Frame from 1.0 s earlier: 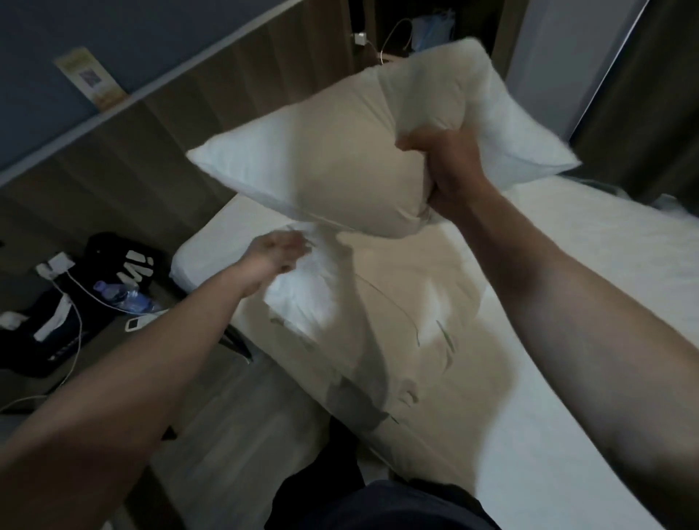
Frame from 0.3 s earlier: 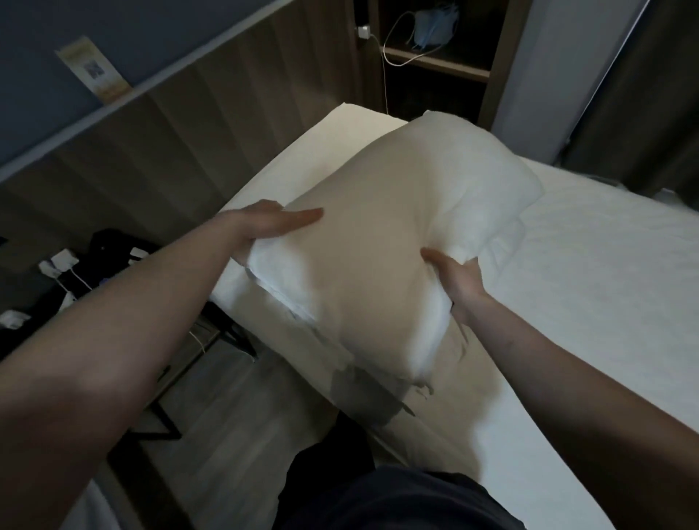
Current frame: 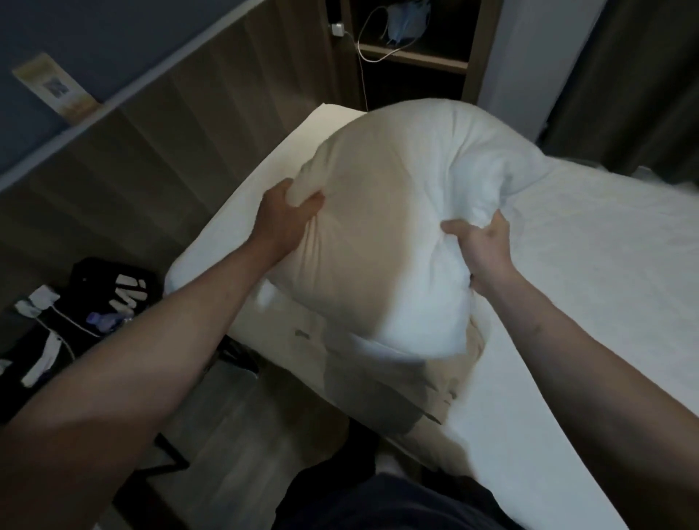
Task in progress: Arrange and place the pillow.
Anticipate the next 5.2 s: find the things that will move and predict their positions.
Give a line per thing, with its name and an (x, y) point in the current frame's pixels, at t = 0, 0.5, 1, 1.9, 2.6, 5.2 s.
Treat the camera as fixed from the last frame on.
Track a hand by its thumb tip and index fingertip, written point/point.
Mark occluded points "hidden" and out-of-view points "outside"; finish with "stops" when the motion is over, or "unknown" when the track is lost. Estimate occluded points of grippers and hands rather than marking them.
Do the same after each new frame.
plump white pillow: (393, 224) (390, 242) (403, 236) (425, 236) (418, 250) (242, 168)
flatter white pillow: (404, 372) (404, 372) (404, 372) hidden hidden (232, 219)
left hand: (323, 193)/(313, 196) (336, 212)/(332, 228) (366, 214)/(327, 219) (387, 187)/(368, 220) (387, 222)/(350, 232) unknown
right hand: (442, 227)/(455, 206) (464, 227)/(475, 256) (455, 248)/(464, 257) (494, 233)/(523, 269) (463, 258)/(472, 299) (276, 166)/(301, 188)

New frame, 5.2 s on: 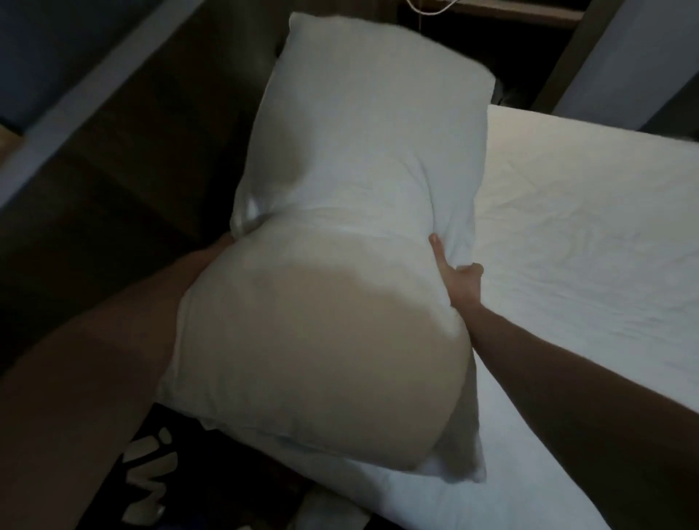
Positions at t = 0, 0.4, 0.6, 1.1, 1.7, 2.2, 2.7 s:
plump white pillow: (344, 235) (335, 240) (341, 241) (360, 234) (376, 233) (373, 233) (386, 248)
flatter white pillow: (459, 443) (441, 438) (462, 464) (628, 369) stops
right hand: (434, 237)/(462, 264) (432, 237)/(460, 266) (441, 227)/(448, 245) (437, 208)/(448, 229) (461, 274)/(445, 293) (441, 295)/(446, 290) (472, 284)/(450, 293)

